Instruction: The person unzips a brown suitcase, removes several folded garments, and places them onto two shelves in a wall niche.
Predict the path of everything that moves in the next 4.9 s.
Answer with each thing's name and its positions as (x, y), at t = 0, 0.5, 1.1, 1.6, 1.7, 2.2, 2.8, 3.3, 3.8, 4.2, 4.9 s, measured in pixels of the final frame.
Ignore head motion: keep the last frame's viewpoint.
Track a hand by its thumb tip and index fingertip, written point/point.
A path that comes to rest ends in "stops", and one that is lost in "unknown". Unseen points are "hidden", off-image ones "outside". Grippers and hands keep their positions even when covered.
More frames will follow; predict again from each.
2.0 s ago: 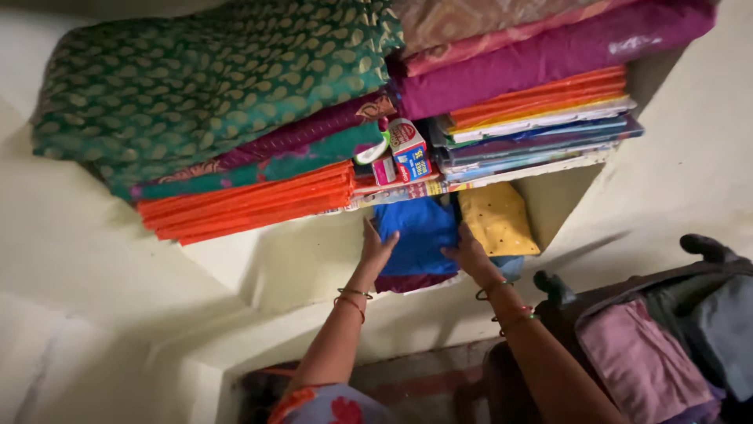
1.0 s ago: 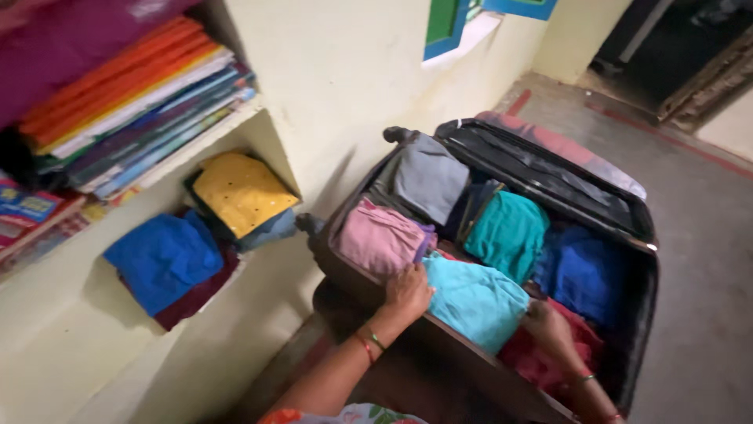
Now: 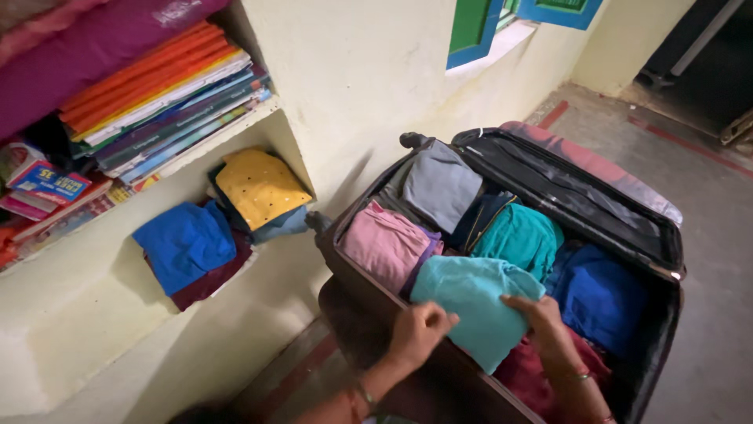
light turquoise folded garment: (476, 304) (461, 293) (207, 161) outside outside outside outside outside stops
teal green folded garment: (518, 239) (518, 239) (518, 239) (518, 239) (518, 239) (518, 239) (518, 239) (518, 239) (518, 239) (528, 250) (477, 249)
left hand: (457, 319)/(443, 320) (416, 299)/(420, 274) (154, 204)/(118, 147) outside outside outside outside outside (400, 273)/(394, 269) (482, 277)/(473, 279) (461, 253)/(475, 246)
right hand: (508, 305)/(506, 298) (498, 292)/(501, 273) (282, 197)/(310, 77) outside outside outside outside outside (471, 275)/(477, 259) (491, 270)/(504, 249) (472, 291)/(483, 263)

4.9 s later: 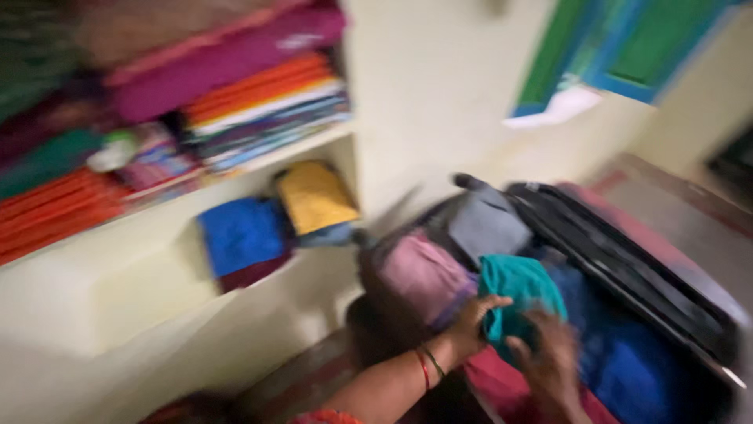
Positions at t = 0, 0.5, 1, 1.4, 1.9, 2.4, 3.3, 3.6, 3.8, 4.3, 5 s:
teal green folded garment: (521, 300) (284, 188) (85, 73) (109, 76) (104, 74) (49, 69) stops
navy garment with yellow piping: hidden hidden hidden hidden hidden hidden (551, 287) (548, 285) (550, 291) (542, 303) (453, 315)
left hand: (504, 302)/(520, 298) (211, 202)/(193, 160) outside outside outside (445, 321)/(442, 316) (526, 295)/(520, 295) (520, 300)/(521, 291) (524, 288)/(521, 290) (539, 286)/(537, 295) (430, 318)/(436, 302)
right hand: (511, 341)/(527, 316) (278, 194)/(278, 144) (44, 53)/(14, 4) (77, 69)/(86, 60) (75, 100)/(50, 52) (483, 306)/(486, 290) (518, 324)/(559, 299) (516, 313)/(551, 293) (541, 310)/(558, 292) (519, 333)/(524, 305) (482, 301)/(477, 290)

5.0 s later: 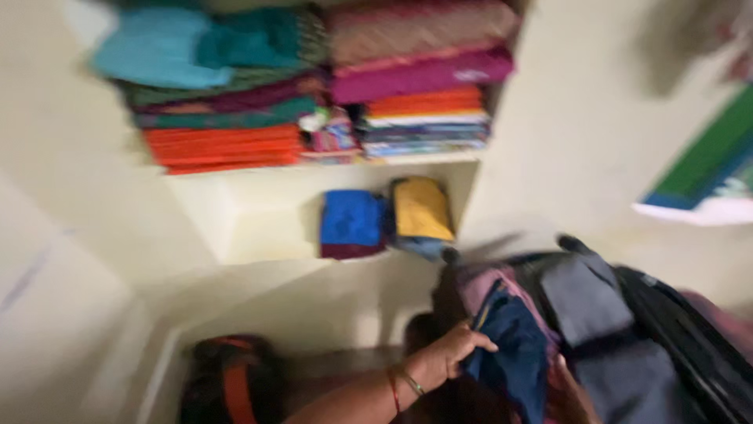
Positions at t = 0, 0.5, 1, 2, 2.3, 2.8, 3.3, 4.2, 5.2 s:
navy garment with yellow piping: (513, 353) (351, 159) (309, 43) (316, 35) stops
dark grey folded garment: (629, 383) (629, 383) (629, 383) (629, 383) (629, 383) (641, 376) (668, 399) (657, 392) (662, 377)
left hand: (491, 344)/(501, 333) (316, 157)/(310, 127) (255, 25)/(256, 22) (525, 343)/(521, 328) (573, 390)/(573, 375) (591, 369)/(580, 355) (599, 362)/(587, 369) (630, 351)/(616, 365) (648, 373)/(645, 373)
right hand: (549, 350)/(545, 339) (388, 139)/(390, 111) (348, 11)/(347, 1) (598, 341)/(608, 332) (603, 411)/(628, 398) (593, 415)/(636, 402) (700, 413)/(683, 418) (663, 402)/(666, 403) (626, 404)/(676, 379)

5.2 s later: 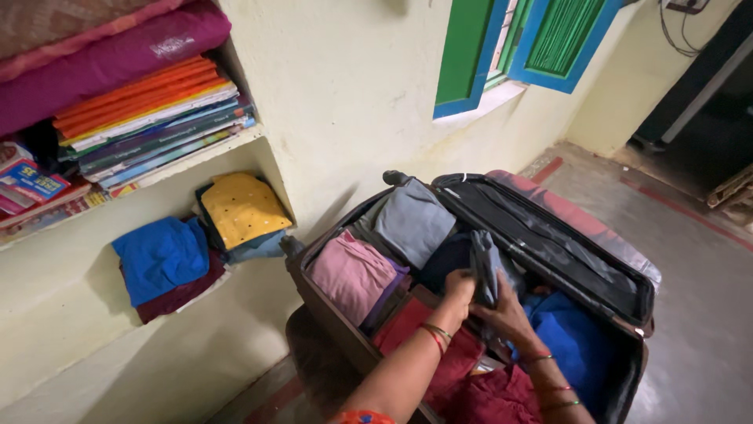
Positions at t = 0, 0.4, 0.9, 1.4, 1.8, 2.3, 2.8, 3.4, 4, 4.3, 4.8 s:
dark grey folded garment: (488, 271) (476, 284) (378, 271) outside outside outside outside hidden hidden hidden hidden
plain navy folded garment: (447, 259) (447, 259) (447, 259) (447, 259) (447, 259) (447, 259) (447, 259) (447, 259) (468, 270) (464, 270) (463, 280)
left hand: (484, 270)/(484, 270) (455, 270)/(465, 273) (331, 284)/(337, 255) outside outside outside outside (396, 326)/(390, 318) (433, 298)/(424, 282) (442, 298)/(436, 294) (423, 269)/(421, 254)
right hand: (475, 306)/(498, 267) (465, 328)/(459, 292) (415, 263)/(410, 260) outside outside outside outside (454, 315)/(456, 309) (482, 279)/(488, 293) (486, 270)/(482, 272) (492, 309)/(494, 302)

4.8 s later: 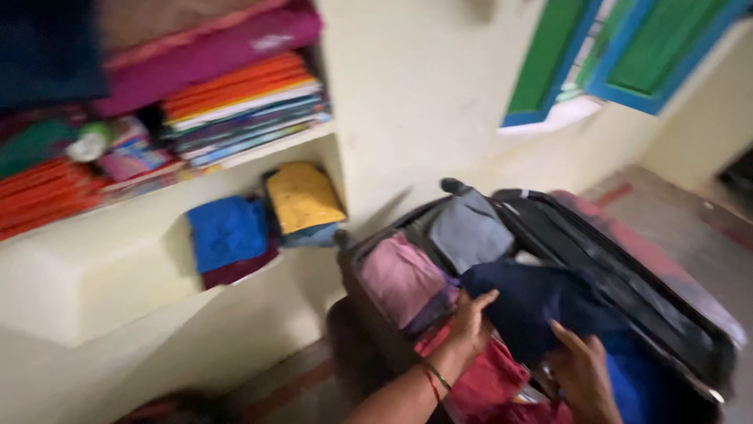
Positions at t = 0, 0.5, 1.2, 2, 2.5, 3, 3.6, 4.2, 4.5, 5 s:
plain navy folded garment: (541, 309) (394, 296) (22, 42) (64, 53) (61, 38) stops
light grey folded garment: (471, 231) (471, 231) (471, 231) (471, 231) (471, 231) (482, 237) (486, 234) (439, 260) (343, 280) outside
left hand: (492, 287)/(490, 271) (379, 289)/(379, 241) outside outside (371, 323)/(370, 310) (460, 347)/(459, 340) (439, 332)/(438, 327) (389, 282)/(427, 282) (294, 295)/(304, 266) outside
right hand: (558, 340)/(561, 333) (436, 271)/(433, 257) (65, 58)/(43, 12) (95, 54)/(95, 9) (449, 300)/(454, 290) (490, 263)/(494, 268) (498, 250)/(503, 254) (478, 259)/(472, 229) (386, 259)/(383, 233) (31, 154)/outside

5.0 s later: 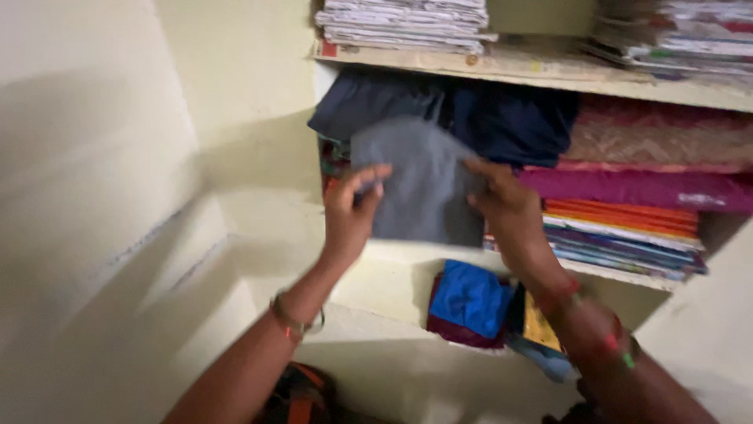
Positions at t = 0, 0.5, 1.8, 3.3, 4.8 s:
light grey folded garment: (418, 185) (375, 105) hidden (371, 103) (371, 103)
dark olive folded garment: hidden hidden outside outside (502, 121)
left hand: (381, 188)/(386, 173) (349, 97)/(353, 86) outside outside/(593, 395) (474, 110)/(455, 86)
right hand: (474, 203)/(473, 168) (409, 114)/(417, 101) outside outside/(668, 413) (542, 131)/(557, 112)

